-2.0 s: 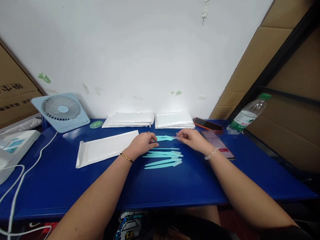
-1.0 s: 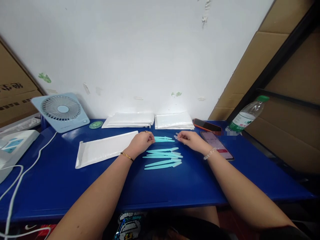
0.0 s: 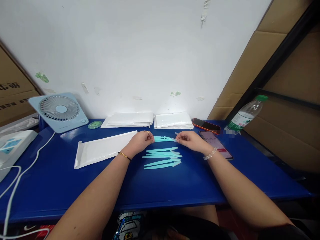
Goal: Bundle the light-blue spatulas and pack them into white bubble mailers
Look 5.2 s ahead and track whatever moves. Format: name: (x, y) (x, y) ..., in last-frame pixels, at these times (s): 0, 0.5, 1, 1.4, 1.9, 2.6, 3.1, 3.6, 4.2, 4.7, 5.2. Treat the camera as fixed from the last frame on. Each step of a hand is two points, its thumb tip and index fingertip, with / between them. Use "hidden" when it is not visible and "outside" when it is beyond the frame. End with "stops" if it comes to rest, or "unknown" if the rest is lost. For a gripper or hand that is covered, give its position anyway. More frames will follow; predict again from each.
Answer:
bunch of light-blue spatulas: (162, 155) (162, 155) (162, 155) (162, 155) (162, 155) (162, 155) (163, 154) (167, 160) (172, 159) (171, 159) (194, 149)
left hand: (154, 141)/(153, 142) (153, 140)/(154, 138) (152, 139)/(150, 141) (153, 138)/(151, 140) (156, 141)/(154, 142) (153, 138)/(153, 139) (157, 141)/(156, 142) (161, 163)/(160, 157) (172, 157)/(170, 157) (187, 177)/(176, 177) (130, 140)/(127, 131)
right hand: (177, 141)/(177, 143) (184, 136)/(183, 136) (179, 137)/(179, 139) (176, 137)/(176, 139) (174, 141)/(172, 143) (177, 138)/(177, 138) (171, 141)/(170, 140) (167, 165)/(164, 155) (171, 158)/(168, 147) (173, 167)/(159, 139) (180, 142)/(176, 142)

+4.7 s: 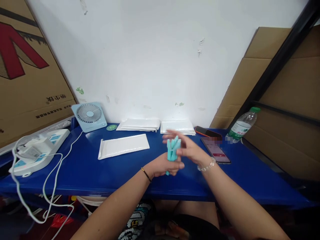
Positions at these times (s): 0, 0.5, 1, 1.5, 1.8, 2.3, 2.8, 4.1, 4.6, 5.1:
bunch of light-blue spatulas: (173, 151) (189, 144) (184, 139) (182, 138) (183, 138) (197, 134) (205, 110) (174, 106) hidden hidden
white bubble mailer: (123, 145) (124, 145) (152, 132) (153, 134) (159, 141) (162, 142) (171, 128) (159, 135) (162, 143) (152, 109)
left hand: (185, 167)/(177, 168) (141, 140)/(138, 133) (141, 128)/(141, 126) (142, 134)/(139, 131) (159, 150)/(150, 123) (159, 149)/(164, 138) (168, 142)/(166, 127) (164, 140)/(160, 127) (159, 135)/(161, 128) (130, 122)/(124, 117)
right hand: (173, 154)/(164, 137) (180, 141)/(178, 142) (175, 141)/(176, 138) (172, 141)/(180, 144) (175, 140)/(182, 144) (188, 131)/(188, 133) (200, 104)/(193, 110) (158, 114)/(156, 115) (166, 114)/(163, 108) (165, 100)/(167, 106)

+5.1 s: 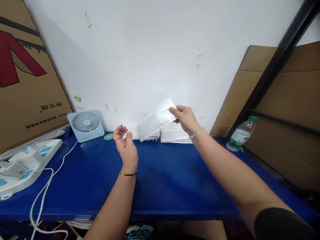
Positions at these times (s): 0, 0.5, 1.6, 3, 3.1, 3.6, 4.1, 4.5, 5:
white bubble mailer: (157, 119) (173, 134) (179, 135) stops
white bubble mailer: (131, 131) (131, 131) (159, 137) (146, 129) (139, 128) (128, 127) (132, 153) (128, 153) (128, 153)
bunch of light-blue spatulas: hidden hidden hidden (188, 147) (185, 145) (178, 153) stops
left hand: (133, 132)/(126, 126) (141, 139)/(140, 138) (161, 130)/(154, 120) (141, 120)/(138, 115) (132, 119)/(130, 114) (136, 121)/(131, 110) (155, 156)/(152, 139) (164, 150)/(165, 150) (160, 148)/(161, 149)
right hand: (169, 110)/(171, 116) (174, 136)/(171, 128) (177, 142)/(169, 145) (180, 140)/(182, 146) (181, 140)/(183, 146) (181, 143)/(183, 150) (178, 147)/(180, 153) (183, 152)/(181, 152) (186, 148)/(185, 149)

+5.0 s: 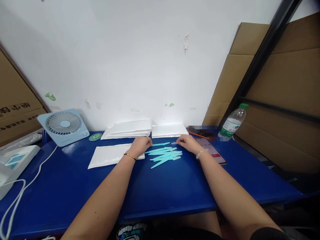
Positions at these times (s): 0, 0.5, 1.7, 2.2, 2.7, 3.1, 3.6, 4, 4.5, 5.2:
left hand: (150, 145)/(151, 146) (156, 151)/(155, 151) (154, 148)/(153, 147) (161, 157)/(158, 156) (156, 151)/(153, 153) (159, 147)/(156, 149) (153, 144)/(153, 144) (155, 147)/(155, 145) (157, 148)/(157, 151) (160, 153)/(159, 154)
right hand: (177, 142)/(176, 144) (170, 148)/(170, 149) (178, 148)/(178, 148) (177, 157)/(179, 156) (180, 147)/(181, 147) (169, 145)/(170, 147) (176, 142)/(177, 142) (182, 161)/(182, 157) (176, 148)/(177, 149) (175, 151)/(178, 150)

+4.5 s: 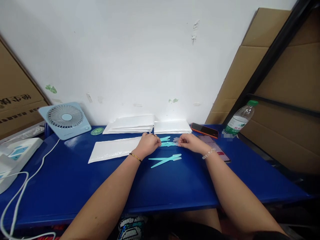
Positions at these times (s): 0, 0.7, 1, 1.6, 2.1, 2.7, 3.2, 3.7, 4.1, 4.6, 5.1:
left hand: (159, 144)/(159, 147) (163, 149)/(161, 150) (165, 153)/(162, 148) (162, 146)/(159, 150) (156, 133)/(156, 138) (156, 133)/(155, 138) (160, 147)/(159, 150) (154, 146)/(154, 147) (152, 144)/(152, 146) (153, 143)/(152, 145) (158, 151)/(157, 151)
right hand: (179, 145)/(180, 145) (177, 147)/(180, 147) (177, 156)/(177, 151) (179, 151)/(181, 149) (181, 134)/(179, 133) (180, 130)/(180, 133) (175, 136)/(176, 139) (176, 146)/(179, 147) (180, 141)/(179, 143) (178, 140)/(178, 142) (176, 146)/(176, 148)

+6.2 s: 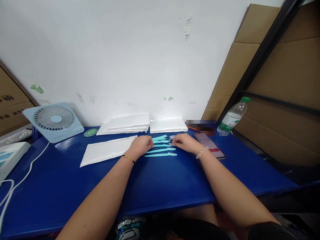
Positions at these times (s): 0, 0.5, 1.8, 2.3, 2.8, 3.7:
right hand: (174, 144)/(174, 147) (174, 144)/(173, 146) (171, 152)/(171, 151) (174, 142)/(176, 142) (171, 142)/(171, 142) (181, 138)/(180, 139)

